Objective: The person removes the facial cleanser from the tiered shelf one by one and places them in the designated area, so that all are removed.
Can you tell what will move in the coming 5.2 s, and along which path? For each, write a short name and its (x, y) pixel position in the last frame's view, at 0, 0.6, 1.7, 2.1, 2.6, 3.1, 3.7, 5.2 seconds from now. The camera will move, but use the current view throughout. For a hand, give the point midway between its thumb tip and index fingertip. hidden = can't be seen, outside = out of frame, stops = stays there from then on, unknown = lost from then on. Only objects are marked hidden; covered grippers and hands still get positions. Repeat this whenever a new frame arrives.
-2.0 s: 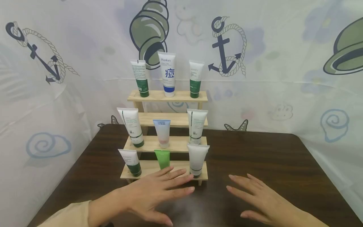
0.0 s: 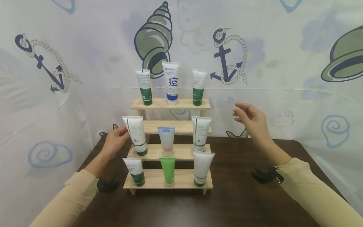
small white and green tube: (199, 88) (199, 88) (199, 88) (199, 88) (198, 87) (208, 88) (238, 104) (233, 157)
right hand: (231, 108) (219, 90) (203, 78) (200, 78) (197, 80) (208, 81) (238, 98) (229, 148)

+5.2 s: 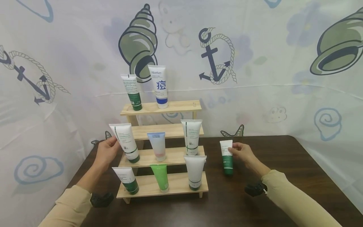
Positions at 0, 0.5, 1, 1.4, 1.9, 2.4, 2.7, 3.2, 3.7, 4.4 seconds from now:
right hand: (224, 148) (223, 150) (222, 150) (224, 151) (224, 151) (225, 152) (228, 151) (231, 131) (218, 98) (180, 76)

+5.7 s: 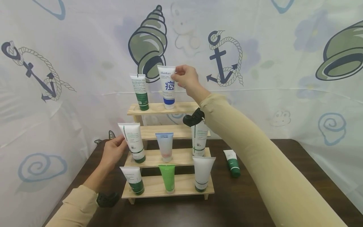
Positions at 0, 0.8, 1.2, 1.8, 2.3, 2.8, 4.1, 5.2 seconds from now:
white and blue tube with Chinese character: (168, 87) (169, 88) (175, 84) (209, 78) (239, 101) (255, 136) (250, 163) (250, 162)
right hand: (168, 73) (168, 76) (174, 72) (210, 68) (240, 91) (255, 124) (246, 150) (245, 151)

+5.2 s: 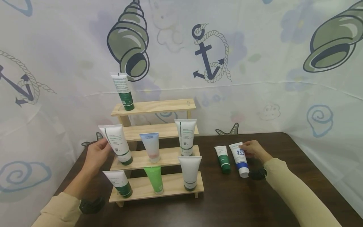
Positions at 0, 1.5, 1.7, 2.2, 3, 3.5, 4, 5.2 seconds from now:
white and green tube with dense text: (124, 91) (124, 91) (124, 91) (124, 91) (124, 91) (124, 91) (124, 92) (128, 86)
right hand: (236, 147) (237, 106) (228, 92) (183, 65) (132, 74) (125, 76) (120, 78) (124, 74)

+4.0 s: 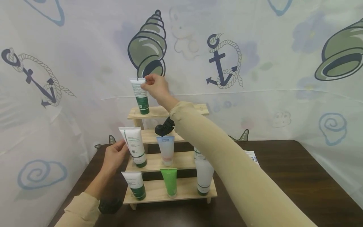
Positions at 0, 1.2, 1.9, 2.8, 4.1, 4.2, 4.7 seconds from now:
white and green tube with dense text: (141, 96) (146, 90) (181, 77) (262, 105) (271, 163) stops
right hand: (139, 83) (144, 80) (181, 65) (262, 96) (266, 151) stops

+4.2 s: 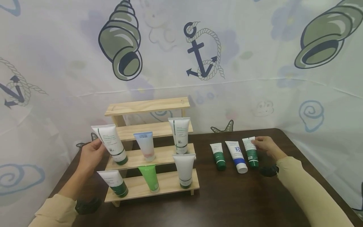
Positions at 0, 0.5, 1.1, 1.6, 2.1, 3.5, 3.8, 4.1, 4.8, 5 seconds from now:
right hand: (249, 141) (248, 141) (247, 142) (248, 143) (249, 144) (217, 120) (202, 122) (191, 123) (182, 124) (181, 125)

